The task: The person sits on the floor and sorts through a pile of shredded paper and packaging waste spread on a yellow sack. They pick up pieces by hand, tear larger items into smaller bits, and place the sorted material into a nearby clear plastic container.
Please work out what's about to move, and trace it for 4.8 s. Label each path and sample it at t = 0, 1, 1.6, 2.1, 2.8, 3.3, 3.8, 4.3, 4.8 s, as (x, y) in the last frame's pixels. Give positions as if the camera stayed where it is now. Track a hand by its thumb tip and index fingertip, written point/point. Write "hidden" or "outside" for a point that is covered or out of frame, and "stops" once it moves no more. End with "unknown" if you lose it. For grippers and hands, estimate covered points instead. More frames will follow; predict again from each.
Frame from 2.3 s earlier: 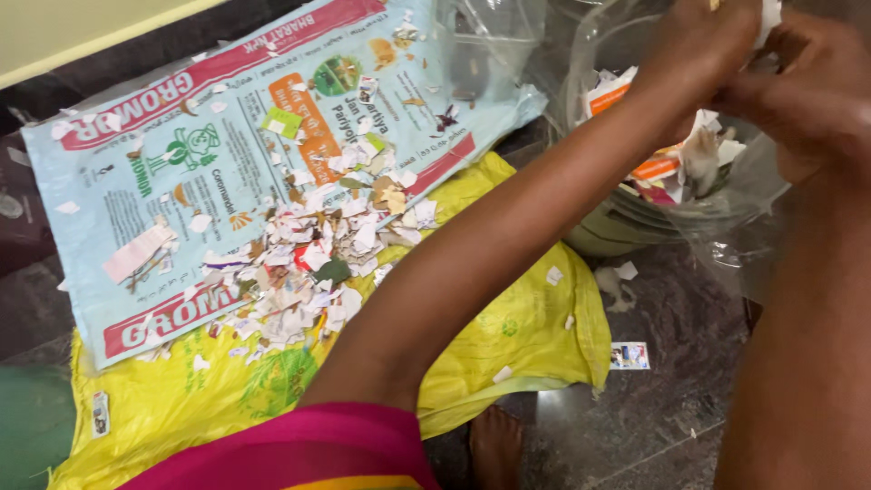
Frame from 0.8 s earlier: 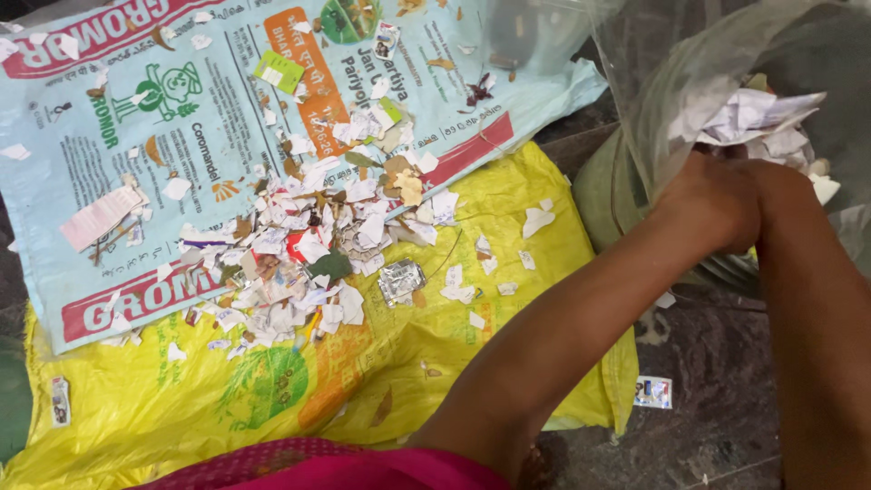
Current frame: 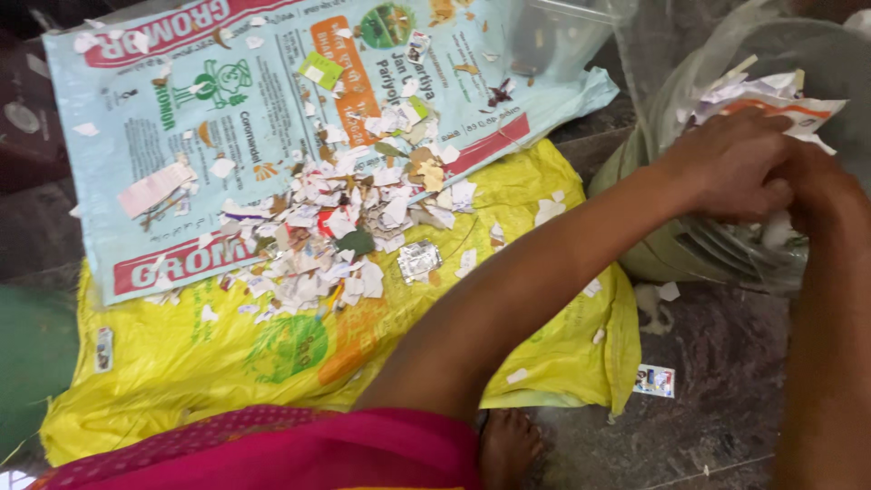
handful of paper scraps and dry leaves: hidden hidden hidden (359, 198) (351, 204) (338, 171) (369, 148) (438, 139) (540, 97)
left hand: (775, 189)/(784, 160) (381, 96)/(381, 32) (315, 166)/(314, 140) (344, 204)/(342, 181) (352, 216)/(345, 193) (342, 175)/(344, 162) (385, 153)/(389, 143) (455, 146)/(460, 125) (537, 100)/(548, 78)
right hand: (736, 167)/(753, 148) (399, 67)/(399, 28) (326, 157)/(326, 134) (372, 223)/(377, 190) (360, 223)/(360, 201) (347, 185)/(339, 167) (383, 167)/(375, 145) (454, 163)/(445, 135) (544, 122)/(534, 87)

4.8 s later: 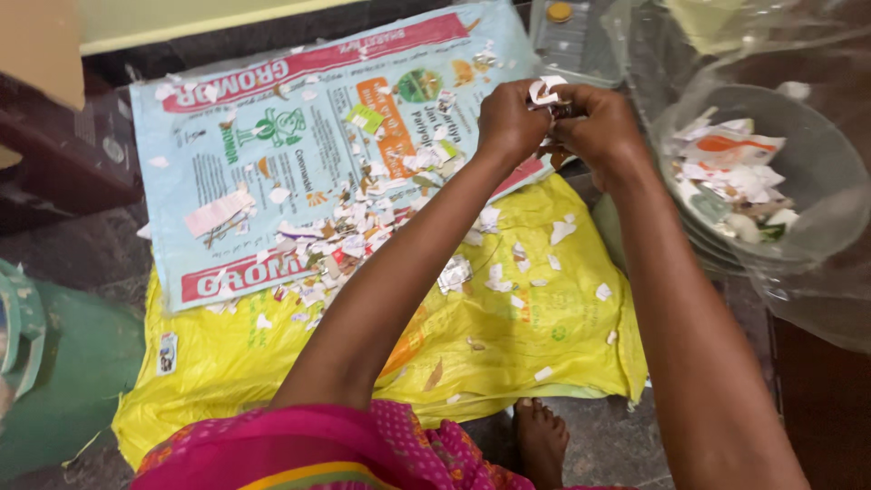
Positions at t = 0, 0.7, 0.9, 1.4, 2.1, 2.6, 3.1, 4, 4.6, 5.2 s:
handful of paper scraps and dry leaves: (550, 101) (801, 57) (809, 73) (773, 169) (773, 169) (773, 169) hidden hidden hidden hidden
bunch of mixed paper scraps: hidden hidden hidden hidden hidden hidden hidden (423, 185) (436, 217) (429, 225)
left hand: (545, 110)/(552, 94) (784, 68)/(784, 56) (787, 89)/(785, 66) (721, 162)/(740, 121) (774, 92)/(799, 43) (604, 39)/(599, 5) (432, 102)/(424, 64) (410, 199)/(401, 166) (427, 233)/(420, 203) (420, 234)/(416, 212)
right hand: (551, 126)/(542, 100) (780, 90)/(781, 56) (795, 95)/(806, 66) (808, 121)/(838, 96) (803, 48)/(812, 28) outside (425, 81)/(425, 56) (424, 172)/(431, 158) (449, 229)/(444, 204) (434, 237)/(423, 205)

